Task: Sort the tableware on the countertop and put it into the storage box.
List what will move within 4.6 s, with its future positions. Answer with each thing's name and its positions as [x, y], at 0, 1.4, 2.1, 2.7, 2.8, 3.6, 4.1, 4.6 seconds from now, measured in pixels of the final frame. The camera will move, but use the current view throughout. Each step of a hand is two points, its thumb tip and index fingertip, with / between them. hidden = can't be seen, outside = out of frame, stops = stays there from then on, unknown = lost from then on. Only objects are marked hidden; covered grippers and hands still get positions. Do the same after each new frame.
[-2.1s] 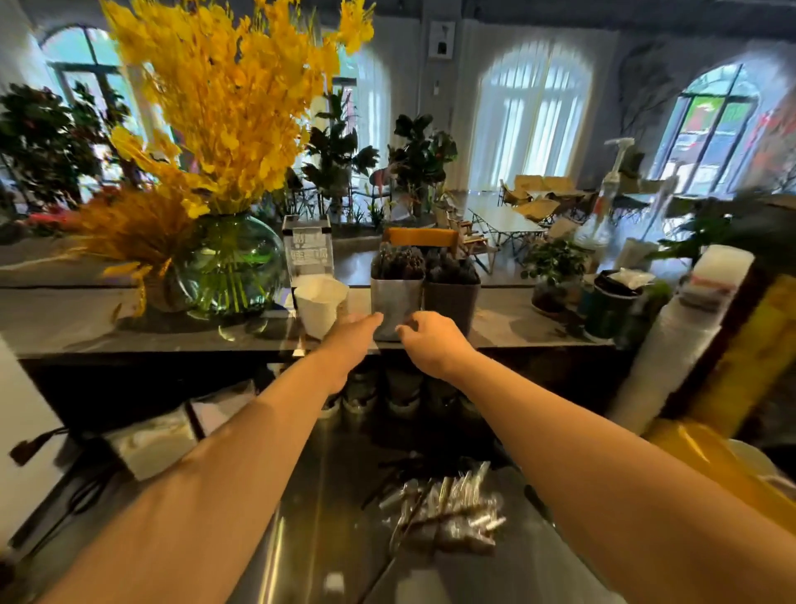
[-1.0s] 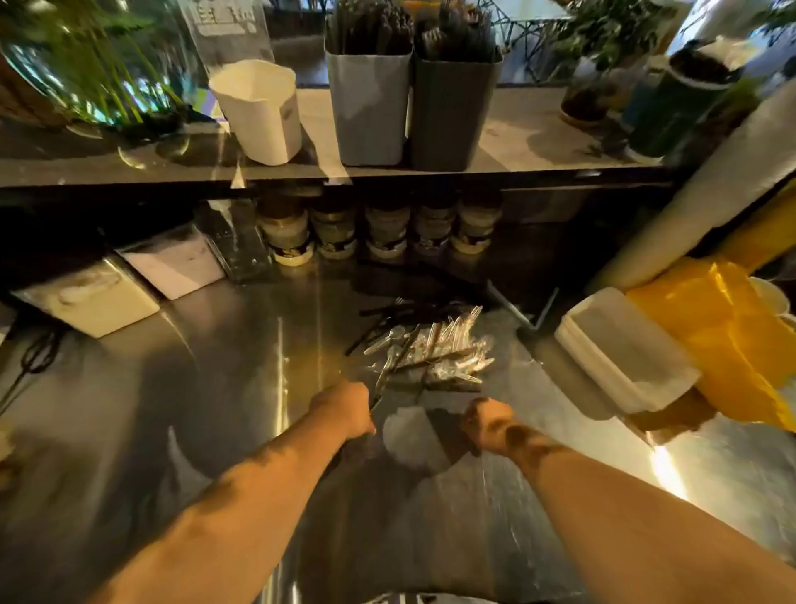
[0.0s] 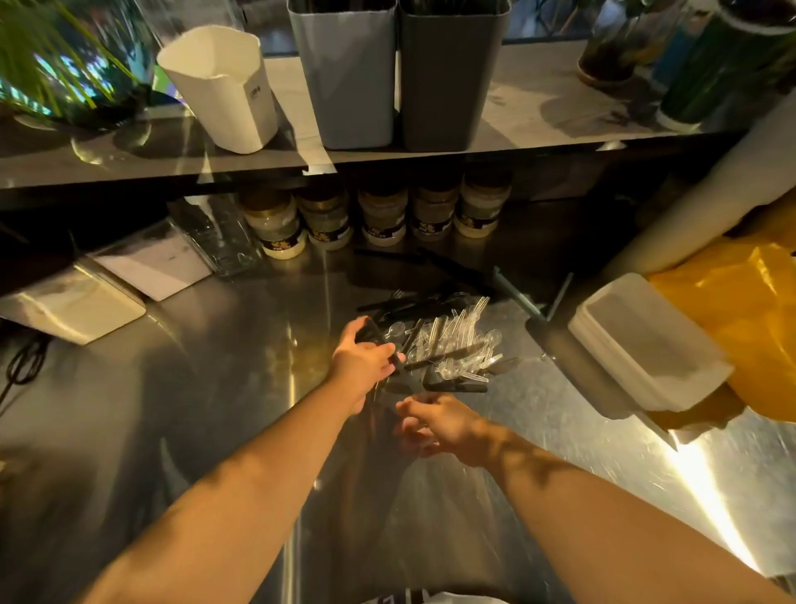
bunch of black plastic knives: [388, 355] [487, 419] [508, 401] [518, 422] [519, 425] [512, 374] [526, 367] [536, 347]
pile of clear plastic spoons: [450, 342] [450, 342] [450, 342] [450, 342] [450, 342] [466, 343] [475, 346] [473, 344]
left hand: [393, 349]/[367, 319] [414, 369]/[410, 374] [413, 376]/[410, 353] [410, 388]/[413, 375] [411, 388]/[416, 368] [442, 363]/[437, 345] [468, 329]/[459, 334] [441, 322]/[435, 310]
right hand: [398, 405]/[400, 418] [476, 367]/[476, 374] [517, 379]/[503, 377] [507, 384]/[502, 402] [511, 388]/[502, 405] [482, 367]/[492, 355] [513, 358]/[512, 372] [518, 352]/[518, 361]

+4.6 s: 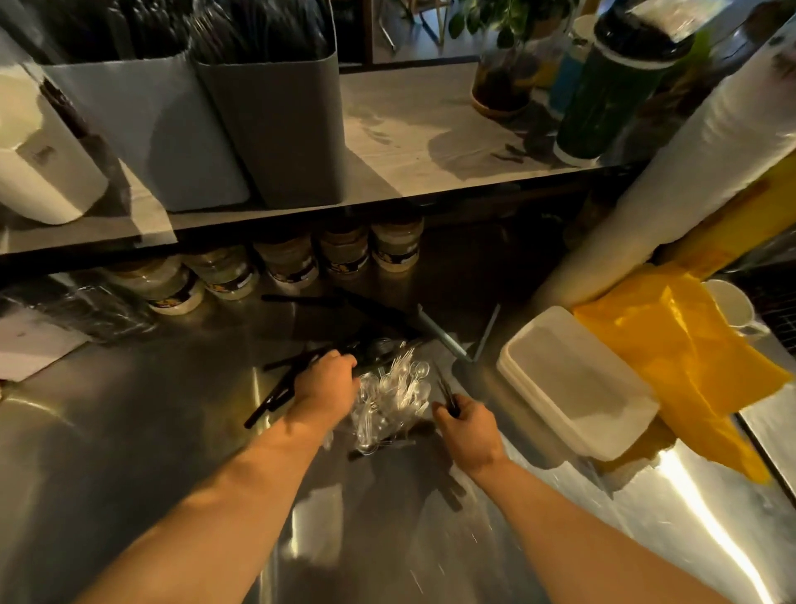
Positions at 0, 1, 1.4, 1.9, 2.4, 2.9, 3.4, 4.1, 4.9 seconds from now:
bunch of black plastic knives: [451, 406] [470, 410] [499, 411] [494, 402] [466, 414] [454, 397] [449, 385] [464, 393] [446, 374]
bunch of black plastic forks: [305, 367] [305, 367] [305, 367] [305, 367] [305, 367] [344, 352] [357, 352] [352, 356] [338, 327]
pile of clear plastic spoons: [391, 401] [379, 411] [364, 407] stops
left hand: [358, 376]/[354, 360] [426, 427]/[415, 418] [422, 435]/[420, 425] [422, 431]/[423, 423] [437, 377]/[432, 386] [359, 362]/[343, 337] [361, 362]/[348, 341] [351, 365]/[347, 348] [373, 317]/[359, 324]
right hand: [439, 407]/[439, 417] [457, 414]/[471, 440] [482, 406]/[491, 427] [477, 401]/[482, 419] [429, 402]/[429, 403] [438, 373]/[435, 389] [436, 362]/[433, 380] [452, 371]/[445, 378] [412, 340]/[411, 349]

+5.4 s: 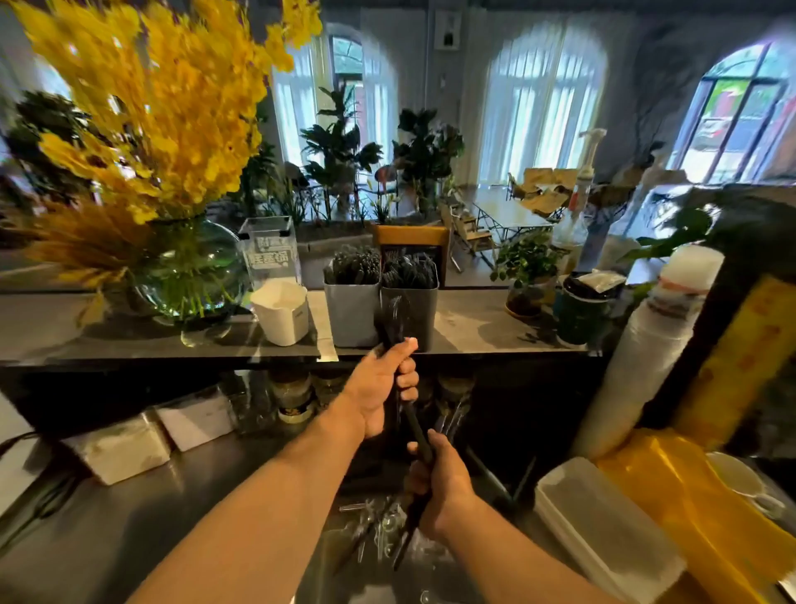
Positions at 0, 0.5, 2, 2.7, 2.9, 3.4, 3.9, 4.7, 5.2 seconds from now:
bunch of black plastic knives: [429, 479] [416, 419] [363, 217] [333, 247] hidden hidden hidden hidden hidden
bunch of black plastic forks: [398, 374] [387, 363] [291, 274] [298, 280] [295, 279] [321, 262] [395, 233] [416, 238] [410, 235]
left hand: [415, 343]/[413, 349] [409, 353]/[415, 351] [300, 248]/[307, 262] [311, 253]/[322, 262] [302, 246]/[319, 263] [322, 243]/[341, 250] [388, 232]/[408, 234] [412, 209]/[410, 216] [390, 191]/[397, 203]
right hand: [429, 438]/[412, 456] [405, 379]/[382, 386] [348, 205]/[343, 221] [335, 233]/[330, 241] [319, 238]/[324, 234] [312, 222]/[332, 219] [399, 186]/[398, 191] [422, 201]/[434, 210] [396, 201]/[404, 198]

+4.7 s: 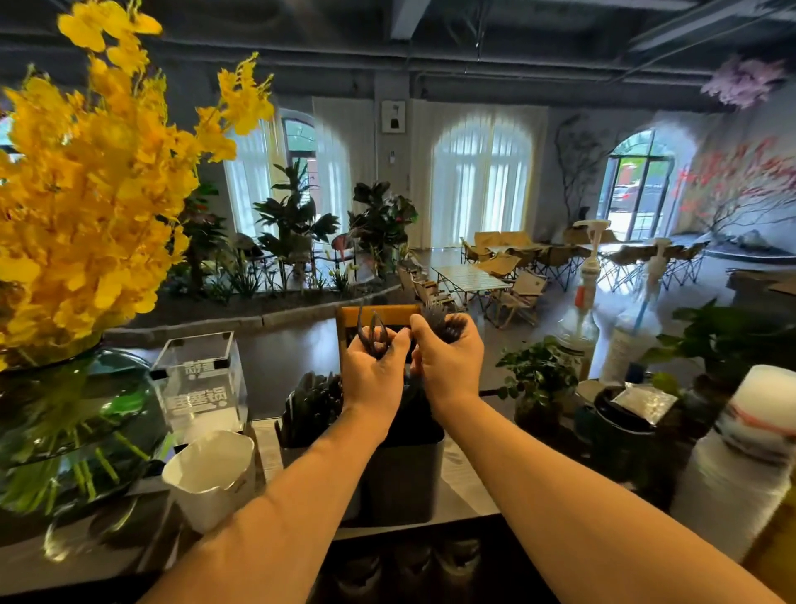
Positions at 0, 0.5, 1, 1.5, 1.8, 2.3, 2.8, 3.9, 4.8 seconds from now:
bunch of black plastic forks: [410, 367] [404, 369] [403, 378] [413, 376] [414, 371] [399, 379] [409, 395] [413, 381] [393, 382]
left hand: [404, 332]/[402, 342] [375, 316]/[384, 327] [388, 348]/[377, 329] [393, 344]/[382, 328] [377, 333]/[383, 333] [385, 319]/[382, 317] [389, 386]/[388, 360] [427, 379]/[411, 384] [403, 369]/[379, 331]
right hand: [416, 319]/[433, 331] [384, 327]/[394, 320] [401, 351]/[395, 355] [424, 304]/[414, 323] [440, 292]/[414, 307] [392, 317]/[381, 316] [425, 329]/[399, 363] [417, 302]/[402, 331] [438, 282]/[435, 307]

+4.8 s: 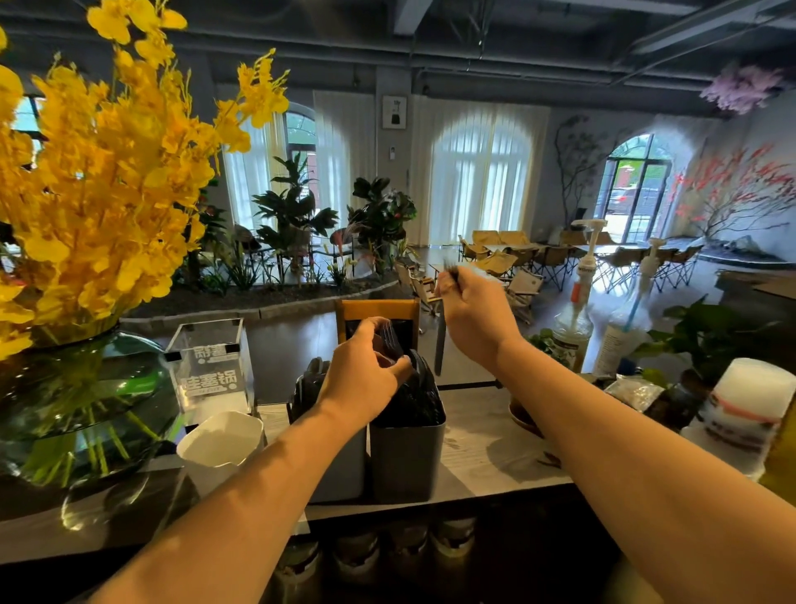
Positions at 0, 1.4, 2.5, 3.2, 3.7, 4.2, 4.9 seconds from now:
bunch of black plastic forks: [398, 367] [397, 394] hidden hidden hidden hidden hidden
small bunch of black plastic forks: hidden hidden hidden hidden hidden [413, 593] [396, 584]
left hand: [408, 355]/[386, 320] [399, 371]/[395, 362] [409, 420]/[387, 360] [443, 599]/[415, 534] outside outside outside
right hand: [443, 273]/[440, 297] [399, 382]/[393, 356] [433, 374]/[433, 356] [467, 555]/[469, 585] outside outside outside/[448, 597]

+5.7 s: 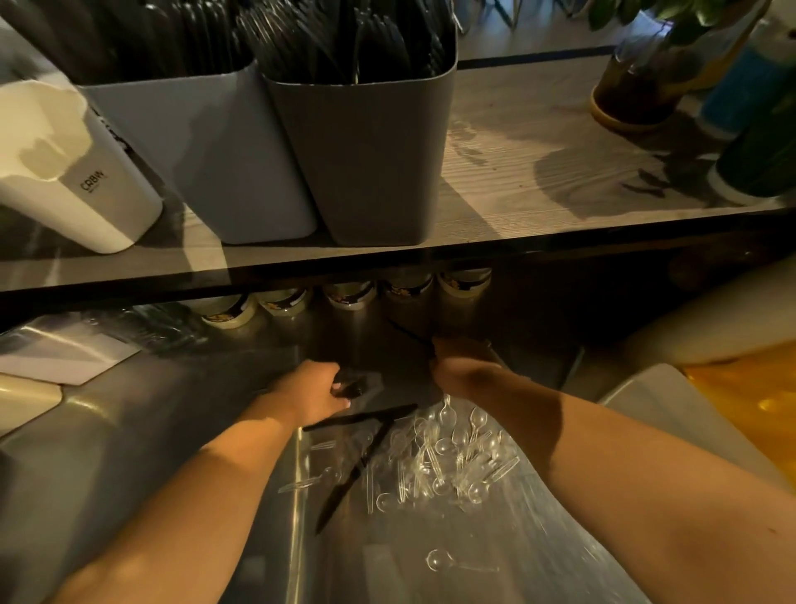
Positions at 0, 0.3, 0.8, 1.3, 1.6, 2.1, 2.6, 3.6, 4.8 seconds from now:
small bunch of black plastic forks: [354, 380] [346, 385] [322, 386] [330, 408] [307, 396] [318, 416] [346, 454] [322, 431] hidden
black plastic knife: [352, 477] [352, 477] [352, 477] [352, 477] [352, 477] [352, 477] [352, 477] [363, 416] hidden
left hand: [349, 401]/[341, 390] [346, 401]/[338, 393] [351, 362]/[347, 380] [375, 398]/[358, 405] [335, 393]/[333, 399] [331, 429]/[320, 437] [344, 458]/[343, 467] [373, 437]/[343, 434] outside
right hand: [436, 361]/[434, 345] [420, 393]/[416, 385] [381, 397]/[383, 371] [361, 397]/[365, 359] [375, 371]/[379, 325] [391, 415]/[387, 406] [419, 407]/[421, 382] [400, 407]/[376, 414] unknown

